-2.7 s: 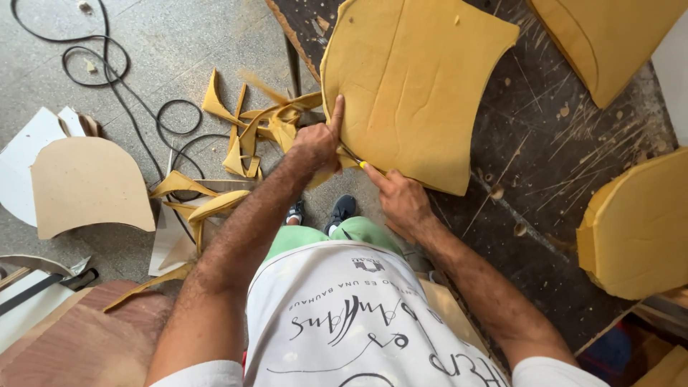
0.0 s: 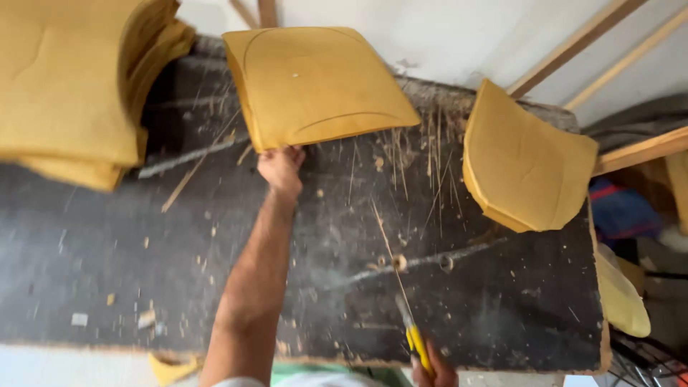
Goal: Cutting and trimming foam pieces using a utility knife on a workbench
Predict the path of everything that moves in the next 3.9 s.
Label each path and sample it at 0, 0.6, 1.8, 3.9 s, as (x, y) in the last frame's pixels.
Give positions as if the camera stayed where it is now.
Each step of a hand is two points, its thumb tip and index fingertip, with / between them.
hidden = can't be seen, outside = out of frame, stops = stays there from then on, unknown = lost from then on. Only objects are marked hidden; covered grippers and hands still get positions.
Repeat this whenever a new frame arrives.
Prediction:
yellow utility knife: (415, 339) (397, 341) hidden hidden
yellow foam pad with traced outline: (317, 84) (237, 249) (229, 239) (248, 253)
left hand: (280, 148)/(277, 147) (168, 346)/(168, 349) (192, 324)/(154, 297) (187, 322)/(163, 307)
right hand: (419, 359)/(426, 334) (404, 353)/(393, 334) (191, 318)/(163, 329) (355, 340)/(332, 329)

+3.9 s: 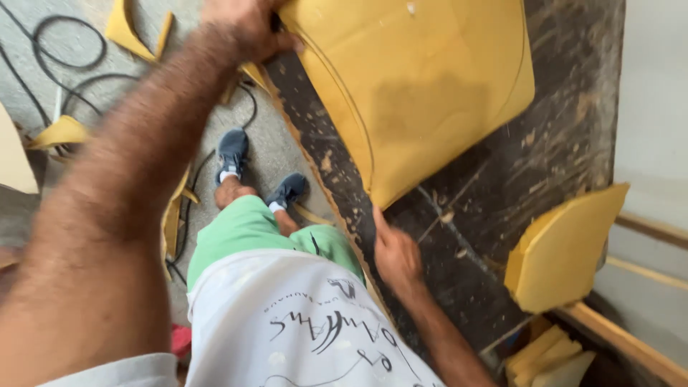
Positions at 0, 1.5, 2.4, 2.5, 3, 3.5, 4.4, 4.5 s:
yellow utility knife: hidden (371, 173) (372, 180) (372, 181) (373, 185) (413, 178) (401, 133) (404, 138)
yellow foam pad with traced outline: (414, 75) hidden (410, 47) (412, 48) (421, 76) (420, 70) (422, 59) (427, 57)
right hand: (383, 235)/(376, 209) (376, 205)/(374, 176) (312, 59)/(291, 29) (315, 61)/(294, 30) (377, 213)/(374, 184) (415, 159)/(435, 130) (403, 113)/(419, 84) (405, 124)/(423, 93)

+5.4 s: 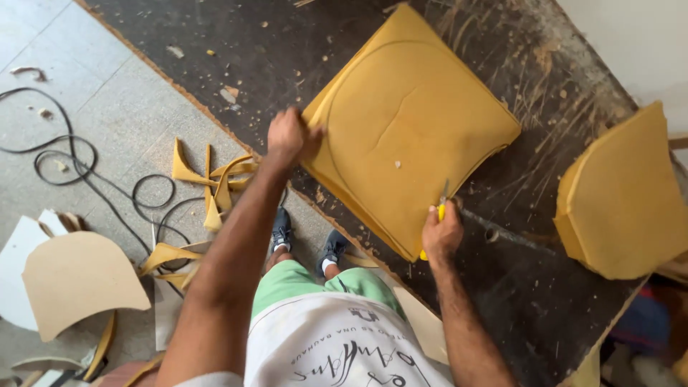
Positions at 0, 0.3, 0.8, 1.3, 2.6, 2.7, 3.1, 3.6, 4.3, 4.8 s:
yellow utility knife: (439, 215) (422, 172) (291, 211) (264, 206) (247, 211) (242, 213) (254, 216) (256, 227) (247, 219) (261, 227)
yellow foam pad with traced outline: (406, 131) (333, 145) (315, 144) (288, 150) (278, 160) (276, 159) (271, 161) (273, 161) (260, 160) (277, 151)
left hand: (326, 138)/(304, 123) (287, 218)/(268, 224) (264, 193)/(267, 195) (261, 194)/(266, 194) (258, 196)/(265, 194) (259, 195)/(266, 194) (256, 200)/(262, 199) (264, 205)/(270, 205) (262, 212)/(265, 210) (270, 207)/(277, 209)
right hand: (434, 206)/(440, 203) (415, 171)/(423, 156) (296, 220)/(280, 178) (275, 216)/(252, 194) (241, 219)/(243, 204) (239, 226)/(240, 210) (250, 224)/(248, 208) (254, 240)/(255, 220) (255, 232)/(246, 212) (271, 245)/(262, 219)

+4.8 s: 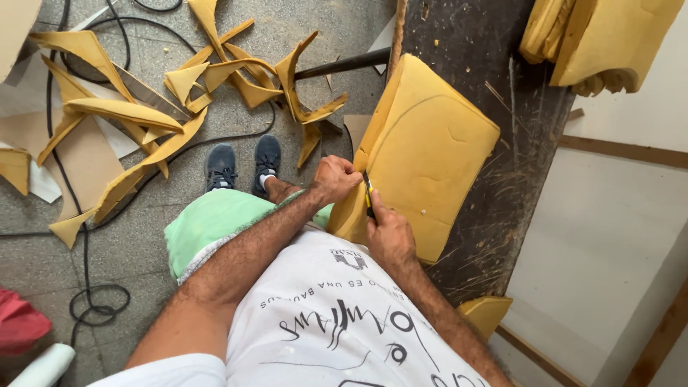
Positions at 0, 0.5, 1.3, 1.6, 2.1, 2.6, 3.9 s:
yellow utility knife: (369, 197) (369, 203) (367, 212) (367, 215) (361, 206) (361, 212) (394, 154)
yellow foam pad with traced outline: (423, 158) (426, 159) (428, 160) (429, 159) (427, 156) (425, 155) (456, 117)
long pointed foam offcut: hidden hidden (348, 201) (347, 204) (344, 198) (342, 200) (374, 117)
left hand: (357, 176)/(357, 181) (355, 176)/(354, 182) (346, 170)/(346, 175) (359, 186)/(349, 185) (346, 180)/(342, 184) (340, 178)/(334, 182) (377, 126)/(365, 139)
right hand: (370, 219)/(373, 191) (369, 219)/(368, 194) (366, 231)/(365, 206) (368, 238)/(368, 211) (370, 227)/(362, 201) (368, 232)/(359, 207) (395, 175)/(394, 151)

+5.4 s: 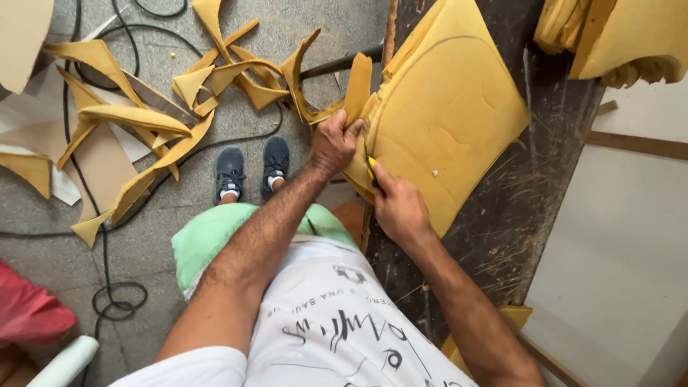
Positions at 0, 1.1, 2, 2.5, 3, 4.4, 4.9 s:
yellow utility knife: (372, 168) (374, 157) (373, 179) (382, 165) (374, 160) (372, 193) (383, 194)
long pointed foam offcut: (357, 113) (354, 106) (355, 107) (340, 105) (359, 96) (374, 87) (340, 95)
left hand: (364, 119)/(347, 129) (363, 119)/(348, 118) (361, 117)/(346, 114) (351, 105)/(338, 109) (370, 111)/(346, 86) (375, 111)/(374, 92) (360, 111)/(314, 91)
right hand: (376, 187)/(370, 161) (375, 177)/(373, 151) (373, 207)/(374, 178) (382, 194)/(386, 166) (379, 181)/(376, 151) (376, 225)/(376, 202) (383, 224)/(389, 205)

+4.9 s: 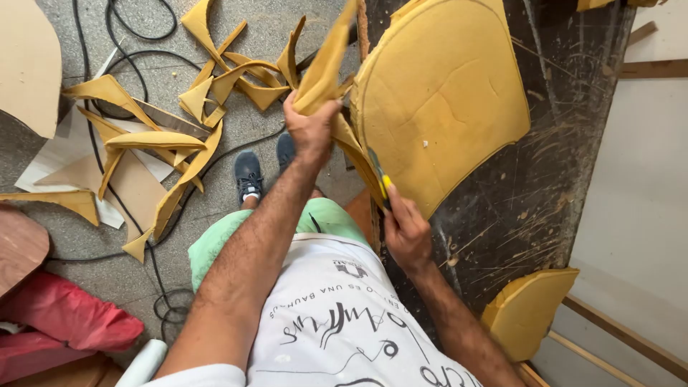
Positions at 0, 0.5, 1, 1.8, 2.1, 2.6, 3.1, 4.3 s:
yellow utility knife: (384, 181) (363, 155) (364, 168) (386, 202) (381, 199) (366, 179) (368, 190) (376, 202)
yellow foam pad with traced outline: (441, 99) (441, 104) (443, 107) (442, 111) (445, 113) (443, 115) (446, 119) (444, 127)
long pointed foam offcut: (323, 88) (345, 90) (348, 88) (314, 118) (284, 158) (284, 150) (274, 144) (267, 168)
left hand: (345, 101)/(297, 89) (354, 112)/(324, 89) (346, 114)/(329, 87) (353, 155)/(356, 151) (351, 154)/(354, 139) (349, 166)/(372, 127) (341, 153)/(371, 125) (360, 196)/(376, 134)
right hand: (388, 211)/(391, 190) (371, 185)/(362, 156) (376, 200)/(366, 173) (391, 228)/(395, 208) (387, 223)/(386, 201) (374, 207)/(364, 181) (379, 220)/(368, 195) (383, 226)/(374, 204)

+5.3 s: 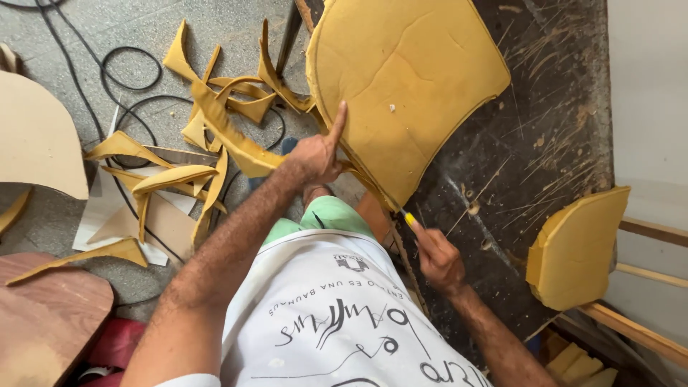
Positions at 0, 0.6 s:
yellow utility knife: (409, 218) (367, 179)
long pointed foam offcut: (249, 154) (239, 191)
left hand: (342, 166)/(342, 102) (352, 176)/(353, 118)
right hand: (418, 241)/(412, 224) (380, 202)/(366, 182)

